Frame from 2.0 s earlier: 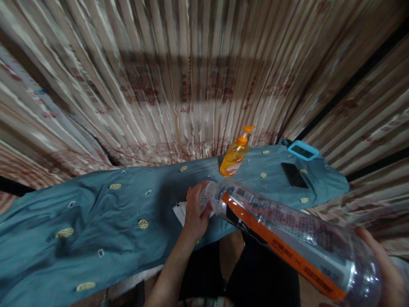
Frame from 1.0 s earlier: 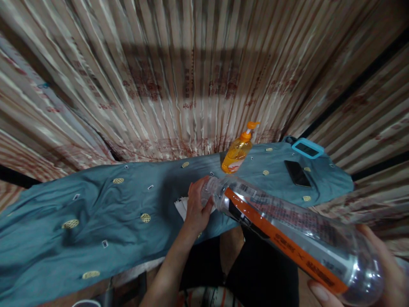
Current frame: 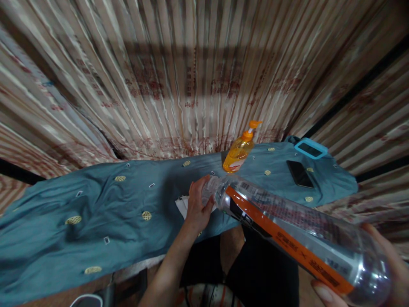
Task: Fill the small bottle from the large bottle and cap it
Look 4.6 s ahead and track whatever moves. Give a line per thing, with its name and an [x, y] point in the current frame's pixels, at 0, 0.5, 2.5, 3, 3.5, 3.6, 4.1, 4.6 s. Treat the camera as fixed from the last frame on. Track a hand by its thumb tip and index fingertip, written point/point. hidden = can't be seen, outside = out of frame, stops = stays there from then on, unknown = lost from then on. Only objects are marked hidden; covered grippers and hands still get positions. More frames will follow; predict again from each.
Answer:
large clear plastic bottle with orange label: [300, 235] [300, 234] hidden hidden [303, 227] stops

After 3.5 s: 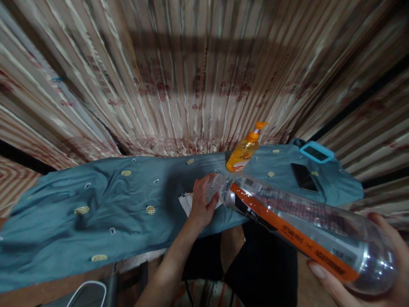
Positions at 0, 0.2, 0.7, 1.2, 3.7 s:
large clear plastic bottle with orange label: [307, 228] [307, 227] [306, 226] [305, 227] [301, 220]
right hand: [302, 255]/[373, 222] [303, 255]/[374, 220] [303, 251]/[377, 219] [304, 255]/[375, 221] [303, 242]/[378, 215]

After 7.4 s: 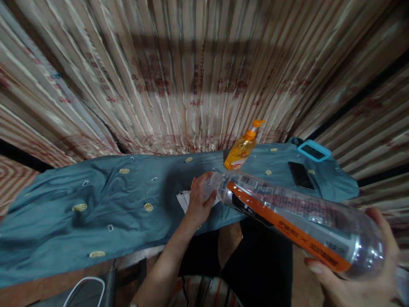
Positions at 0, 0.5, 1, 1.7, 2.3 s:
large clear plastic bottle with orange label: [301, 219] [303, 218] [304, 218] [300, 208] [301, 210]

